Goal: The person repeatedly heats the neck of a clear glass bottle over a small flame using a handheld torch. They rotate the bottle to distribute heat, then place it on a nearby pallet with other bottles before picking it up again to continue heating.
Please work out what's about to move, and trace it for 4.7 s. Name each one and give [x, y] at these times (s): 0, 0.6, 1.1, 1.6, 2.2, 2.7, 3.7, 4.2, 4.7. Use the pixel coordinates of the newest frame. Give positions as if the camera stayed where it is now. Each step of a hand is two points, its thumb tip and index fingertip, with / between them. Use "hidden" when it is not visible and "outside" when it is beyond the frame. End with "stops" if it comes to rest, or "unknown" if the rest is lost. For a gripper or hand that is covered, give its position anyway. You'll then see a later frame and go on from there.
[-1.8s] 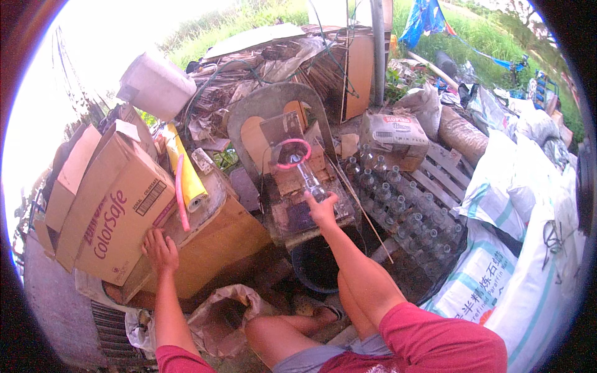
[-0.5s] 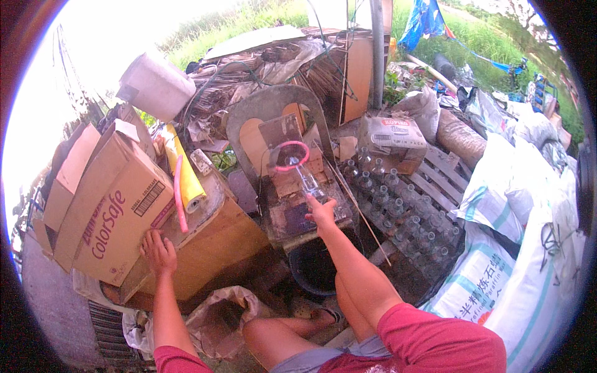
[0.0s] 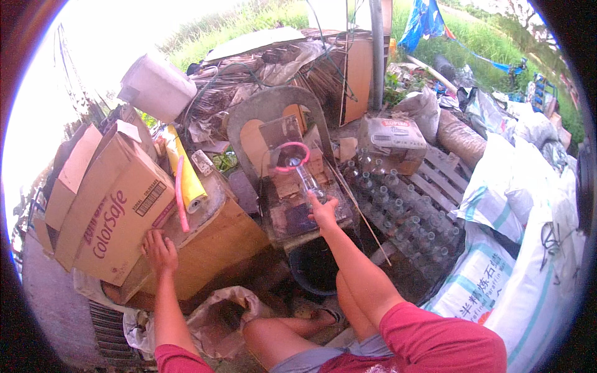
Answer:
right hand: [309, 191]/[327, 196] [309, 193]/[326, 198] [312, 190]/[323, 201] [319, 189]/[313, 202] [317, 191]/[313, 203] [313, 192]/[323, 203] [318, 190]/[316, 201] [315, 189]/[312, 200] [308, 195]/[323, 204]

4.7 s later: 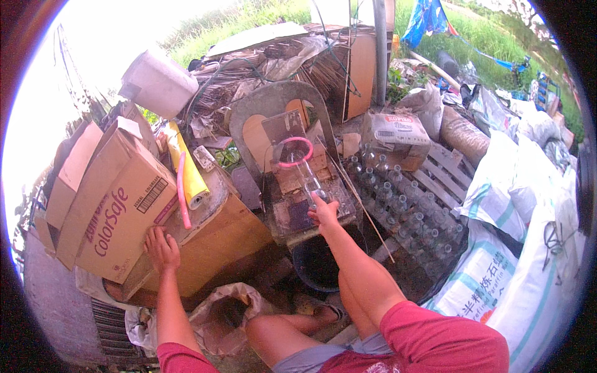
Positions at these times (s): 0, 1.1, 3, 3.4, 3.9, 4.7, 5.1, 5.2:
right hand: [311, 191]/[326, 200] [317, 186]/[322, 197] [309, 191]/[319, 200] [315, 187]/[315, 199] [316, 187]/[315, 198] [322, 185]/[314, 198] [313, 186]/[321, 195] [316, 186]/[316, 197]

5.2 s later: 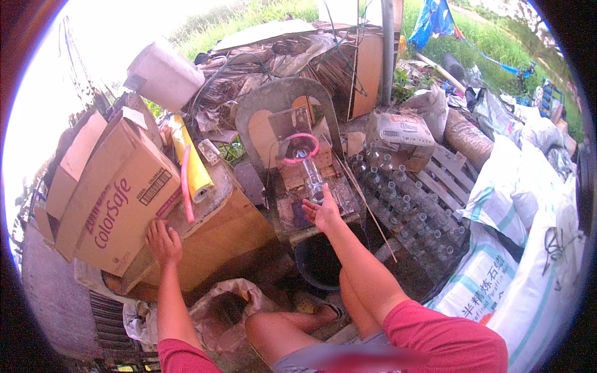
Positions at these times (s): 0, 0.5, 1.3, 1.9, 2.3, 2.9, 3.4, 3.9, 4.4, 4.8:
right hand: [322, 183]/[320, 194] [314, 185]/[325, 194] [319, 184]/[324, 194] [316, 185]/[326, 194] [320, 184]/[317, 195] [319, 184]/[318, 196] [316, 186]/[330, 192] [319, 186]/[335, 193] [324, 183]/[331, 192] [325, 183]/[326, 193]

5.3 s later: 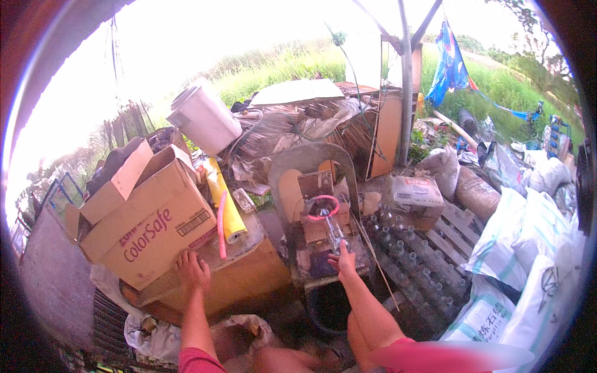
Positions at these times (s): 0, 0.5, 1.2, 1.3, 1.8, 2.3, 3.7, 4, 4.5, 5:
left hand: [201, 261]/[195, 255] [202, 262]/[194, 255] [200, 260]/[192, 254] [201, 261]/[193, 254] [201, 261]/[195, 255] [200, 263]/[194, 257] [255, 252]/[247, 228] [255, 252]/[240, 226] stops

